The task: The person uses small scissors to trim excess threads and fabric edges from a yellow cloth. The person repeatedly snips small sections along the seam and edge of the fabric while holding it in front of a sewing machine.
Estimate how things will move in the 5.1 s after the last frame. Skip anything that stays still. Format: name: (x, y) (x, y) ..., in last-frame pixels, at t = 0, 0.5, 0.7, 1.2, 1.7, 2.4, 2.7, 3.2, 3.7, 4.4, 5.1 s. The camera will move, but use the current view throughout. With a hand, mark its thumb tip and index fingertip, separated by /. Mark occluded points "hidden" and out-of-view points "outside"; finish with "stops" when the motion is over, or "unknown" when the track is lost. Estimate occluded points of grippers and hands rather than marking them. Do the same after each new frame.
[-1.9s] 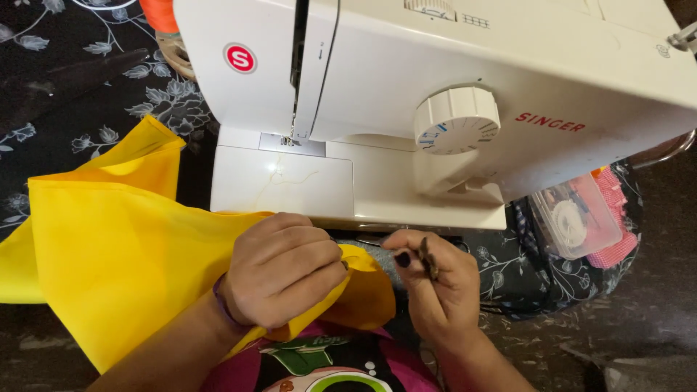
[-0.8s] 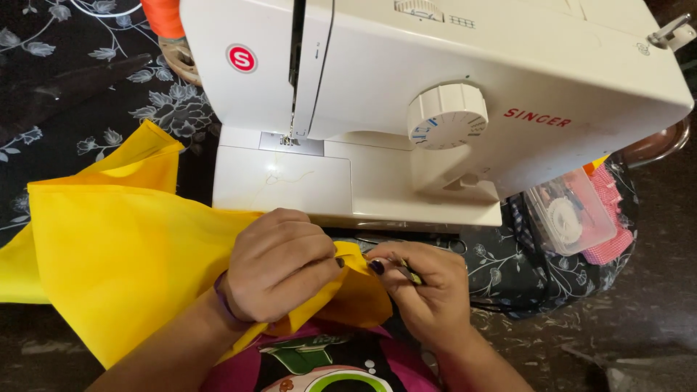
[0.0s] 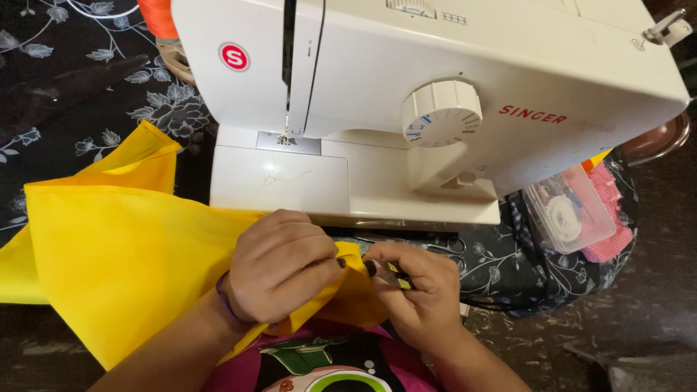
yellow cloth: (163, 256) (163, 257) (164, 258) (165, 259) (164, 259) (168, 269) (166, 278) (164, 276) (165, 274) (169, 272) (165, 276)
small thread snips: (401, 277) (415, 263) (396, 272) (430, 258) (527, 225) (381, 319) (404, 301) (398, 296) (375, 305) (423, 255) (432, 243)
left hand: (340, 266)/(333, 267) (336, 263)/(333, 264) (338, 260)/(333, 263) (339, 256)/(332, 260) (337, 252)/(330, 259) (358, 258)/(354, 263) (353, 261)/(347, 265) (353, 254)/(345, 264) (354, 255)/(343, 266) (356, 246)/(352, 242) (350, 250)/(336, 237)
right hand: (379, 266)/(368, 261) (398, 260)/(379, 243) (381, 271)/(365, 262) (413, 255)/(396, 258) (493, 218)/(492, 207) (370, 282)/(378, 280) (375, 280)/(377, 260) (401, 269)/(391, 264) (378, 271)/(378, 258) (398, 252)/(388, 258) (400, 240)/(407, 266)

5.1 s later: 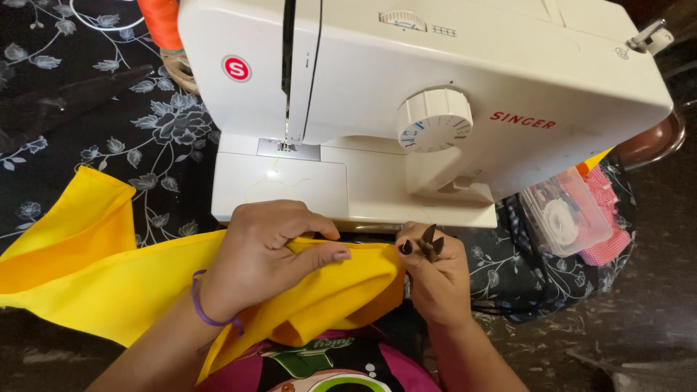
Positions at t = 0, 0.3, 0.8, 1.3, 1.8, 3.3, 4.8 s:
yellow cloth: (169, 278) (171, 281) (172, 283) (228, 264) (329, 355) (332, 387) (169, 391)
small thread snips: (430, 245) (424, 246) (405, 262) (595, 258) (588, 291) outside (363, 351)
left hand: (349, 252)/(336, 239) (347, 251)/(342, 250) (342, 254)/(346, 251) outside/(31, 215) (233, 363)/(244, 296) (323, 356)/(320, 339) (335, 343)/(351, 339)
right hand: (398, 242)/(406, 267) (391, 247)/(390, 255) (380, 251)/(368, 256) (552, 235)/(562, 243) (529, 279)/(530, 283) (391, 362)/(390, 371) (361, 364)/(351, 371)

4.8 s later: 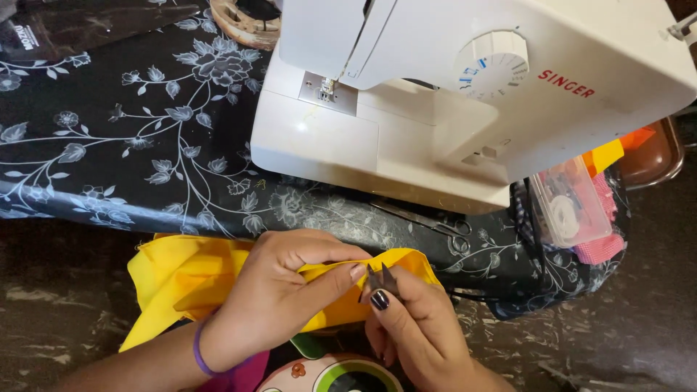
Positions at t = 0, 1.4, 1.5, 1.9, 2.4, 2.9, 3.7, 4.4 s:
yellow cloth: (207, 283) (211, 286) (211, 285) (212, 285) (215, 285) (216, 285) (219, 285) (224, 284)
right hand: (380, 295)/(366, 304) (411, 278)/(373, 301) (408, 276)/(374, 303) (403, 278)/(379, 303) (407, 278)/(375, 305) stops

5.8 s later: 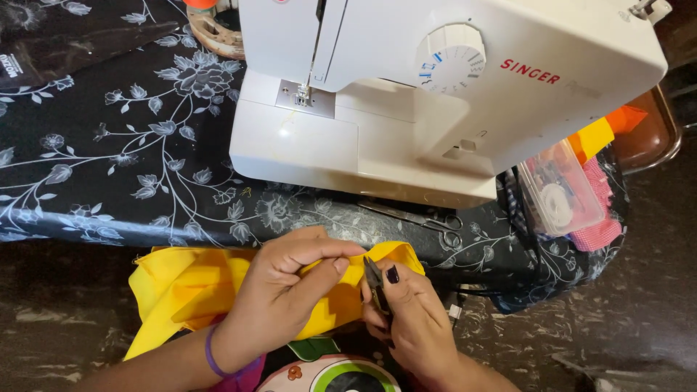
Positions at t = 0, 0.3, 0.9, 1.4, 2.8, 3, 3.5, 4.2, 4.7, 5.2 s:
small thread snips: (375, 284) (376, 286) (378, 283) (377, 285) (377, 283) (378, 283) (388, 284) (395, 276) (400, 291) (384, 282)
left hand: (342, 260)/(364, 251) (340, 257)/(363, 253) (342, 260)/(364, 255) (338, 255)/(362, 252) (336, 253)/(360, 254) (339, 254)/(362, 256) (336, 254)/(359, 257) (344, 256)/(363, 255) (359, 272)/(365, 259) (357, 269)/(363, 262)
right hand: (391, 271)/(365, 300) (393, 273)/(367, 299) (389, 271)/(369, 300) (392, 273)/(365, 300) (392, 268)/(372, 302) (392, 271)/(369, 302) (402, 265)/(376, 297) (412, 260)/(381, 290) (377, 264)/(371, 258) (375, 262)/(367, 254)

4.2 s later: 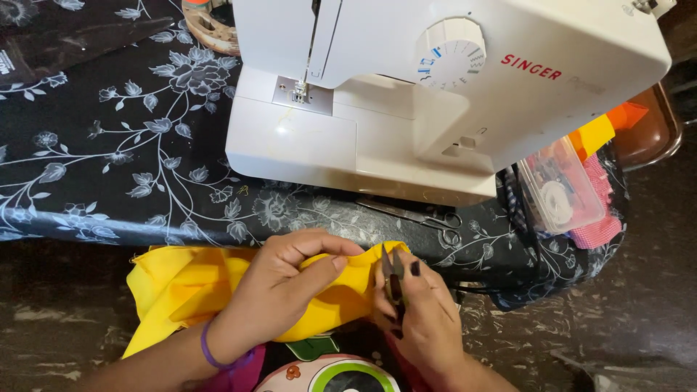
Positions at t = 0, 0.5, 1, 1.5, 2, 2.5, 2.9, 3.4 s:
small thread snips: (393, 277) (398, 291) (382, 283) (386, 274) (386, 266) (389, 267) (379, 269) (384, 290)
left hand: (342, 256)/(361, 255) (357, 272)/(363, 259) (355, 269)/(361, 262) (357, 271)/(361, 279) (349, 270)/(356, 279) (351, 257)/(355, 261) (348, 265)/(352, 271) (343, 262)/(356, 262)
right hand: (410, 260)/(379, 290) (375, 264)/(369, 258) (372, 262)/(365, 254) (371, 262)/(365, 252) (378, 254)/(370, 256) (379, 258)/(369, 250) (371, 260)/(363, 257) (366, 268)/(365, 262)

